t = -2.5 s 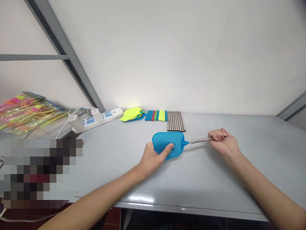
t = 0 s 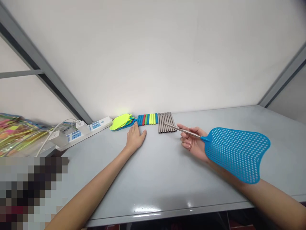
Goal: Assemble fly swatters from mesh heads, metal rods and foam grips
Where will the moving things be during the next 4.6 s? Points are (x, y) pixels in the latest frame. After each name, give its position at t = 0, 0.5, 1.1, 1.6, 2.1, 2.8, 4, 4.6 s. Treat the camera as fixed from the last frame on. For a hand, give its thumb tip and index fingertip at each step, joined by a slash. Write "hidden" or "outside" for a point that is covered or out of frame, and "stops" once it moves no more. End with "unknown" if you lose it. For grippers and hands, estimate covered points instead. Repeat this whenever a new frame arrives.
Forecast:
blue mesh swatter head: (236, 152) (225, 160) (223, 123) (223, 125) (223, 126) (232, 136) (215, 136) (213, 135)
metal rod: (182, 130) (185, 127) (179, 131) (179, 132) (179, 133) (192, 126) (182, 125) (181, 124)
blue foam grip: (139, 121) (139, 121) (139, 121) (139, 121) (139, 121) (136, 125) (147, 138) (147, 138)
left hand: (145, 131)/(137, 123) (145, 130)/(137, 123) (142, 131)/(137, 124) (142, 131)/(138, 123) (141, 133)/(138, 126) (141, 135)/(139, 129) (158, 154)/(151, 144) (158, 153)/(151, 143)
right hand: (191, 130)/(179, 125) (191, 128)/(184, 122) (189, 128)/(181, 126) (187, 130)/(179, 128) (188, 130)/(181, 128) (194, 124)/(192, 122) (185, 124)/(181, 122) (184, 124)/(181, 122)

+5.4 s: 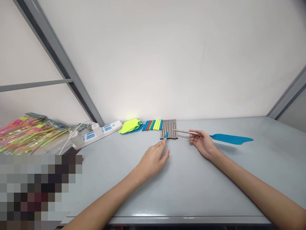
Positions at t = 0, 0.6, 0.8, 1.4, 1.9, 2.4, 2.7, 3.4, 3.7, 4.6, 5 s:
blue foam grip: (165, 137) (157, 137) (158, 136) (158, 135) (158, 136) (159, 135) (159, 134) (150, 140) (144, 136) (156, 132) (158, 136)
left hand: (169, 151)/(168, 140) (164, 150)/(161, 140) (163, 149)/(161, 141) (162, 147)/(161, 139) (162, 146)/(161, 140) (161, 146)/(162, 139) (160, 145)/(161, 139) (162, 150)/(154, 145) (154, 145)/(148, 140) (153, 133)/(154, 131) (150, 133)/(152, 136)

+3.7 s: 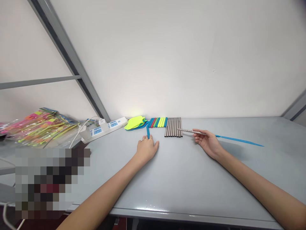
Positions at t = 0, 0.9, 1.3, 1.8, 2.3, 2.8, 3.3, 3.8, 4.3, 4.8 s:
blue mesh swatter head: (240, 141) (241, 141) (240, 138) (238, 137) (235, 135) (234, 130) (227, 126) stops
metal rod: (194, 132) (195, 131) (193, 133) (192, 135) (194, 137) (195, 138) (192, 137) stops
blue foam grip: (148, 132) (160, 129) (163, 133) (165, 134) (177, 138) (180, 142) (179, 141) stops
left hand: (158, 141)/(152, 137) (157, 129)/(158, 127) (154, 130)/(156, 133) (158, 132)/(160, 133) (168, 140)/(171, 137) (172, 145)/(175, 146) (172, 145)/(174, 147) (172, 145)/(174, 147) (171, 145)/(173, 146) (171, 145)/(172, 144)
right hand: (201, 131)/(195, 130) (201, 131)/(195, 129) (201, 132)/(194, 132) (201, 131)/(194, 133) (201, 132)/(195, 133) (200, 132)/(193, 132) (198, 132)/(192, 131) (197, 132)/(191, 134) (195, 132)/(189, 135) (195, 132)/(189, 135)

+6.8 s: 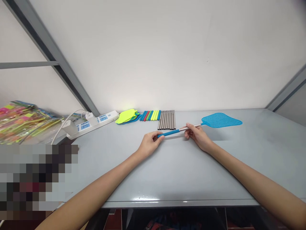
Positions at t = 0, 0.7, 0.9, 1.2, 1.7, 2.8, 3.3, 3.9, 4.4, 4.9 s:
blue mesh swatter head: (221, 120) (228, 123) (227, 123) (218, 119) (212, 117) (214, 122) (210, 120) (212, 123) (215, 123) (222, 117)
metal rod: (184, 129) (185, 136) (189, 138) (190, 143) (190, 148) (191, 138) (189, 138) (192, 144) (193, 143) (190, 138)
blue foam grip: (169, 134) (169, 143) (170, 146) (174, 157) (176, 167) (177, 150) (176, 150) (179, 158) (180, 154) (174, 147)
left hand: (164, 137)/(165, 137) (171, 145)/(176, 140) (174, 148)/(174, 151) (180, 152)/(175, 162) (185, 156)/(184, 164) (179, 151)/(178, 154) (180, 150)/(178, 154) (184, 157)/(180, 167) (182, 148)/(184, 160) (176, 149)/(173, 157)
right hand: (188, 124)/(183, 130) (189, 125)/(183, 130) (194, 122)/(193, 125) (193, 125)/(198, 134) (192, 127)/(197, 137) (204, 121)/(201, 122) (206, 122)/(201, 123) (210, 125)/(207, 134) (214, 124)/(204, 121) (215, 117)/(204, 116)

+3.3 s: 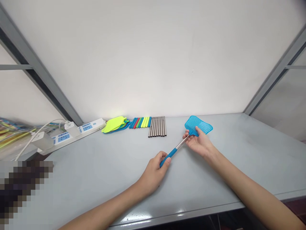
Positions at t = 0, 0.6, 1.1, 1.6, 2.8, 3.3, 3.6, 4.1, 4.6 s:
blue mesh swatter head: (198, 126) (200, 129) (203, 128) (208, 123) (206, 126) (196, 132) (193, 130) (197, 106) (191, 113)
metal rod: (180, 144) (183, 151) (184, 150) (181, 144) (184, 153) (185, 157) (184, 155) (175, 138) (176, 142)
blue foam grip: (167, 158) (170, 167) (171, 163) (165, 156) (171, 167) (174, 176) (173, 176) (162, 153) (166, 156)
left hand: (171, 158)/(170, 163) (176, 166)/(172, 176) (173, 156)/(176, 169) (167, 158)/(164, 166) (177, 166)/(172, 176) (179, 166)/(178, 182) (178, 164)/(179, 180) (171, 145)/(167, 157) (173, 144)/(170, 157)
right hand: (195, 128)/(191, 129) (198, 131)/(196, 140) (202, 129)/(193, 127) (202, 123)/(192, 123) (204, 129)/(193, 134) (195, 134)/(189, 137) (193, 132)/(187, 135) (197, 112)/(184, 121) (193, 117)/(184, 124)

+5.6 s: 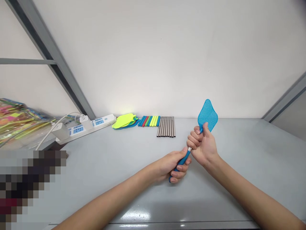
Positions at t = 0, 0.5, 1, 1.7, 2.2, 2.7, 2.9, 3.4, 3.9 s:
blue mesh swatter head: (207, 116) (217, 120) (210, 122) (229, 115) (228, 119) (218, 120) (217, 121) (213, 127) (214, 124)
metal rod: (190, 149) (187, 148) (189, 152) (200, 137) (198, 137) (192, 145) (189, 145) (184, 144) (190, 151)
blue foam grip: (180, 166) (173, 162) (180, 170) (186, 149) (184, 148) (181, 156) (178, 155) (171, 151) (181, 163)
left hand: (187, 148)/(188, 163) (186, 152)/(181, 164) (187, 152)/(187, 166) (180, 149)/(183, 164) (178, 148)/(178, 161) (183, 153)/(184, 163) (183, 154)/(182, 164) (176, 154)/(174, 160) (186, 160)/(181, 172)
right hand: (206, 122)/(201, 134) (198, 121)/(200, 136) (193, 125)/(200, 138) (207, 116)/(212, 125) (205, 118)/(210, 125) (197, 122)/(201, 131) (196, 124)/(199, 131) (194, 126)/(197, 133) (197, 126)/(199, 137)

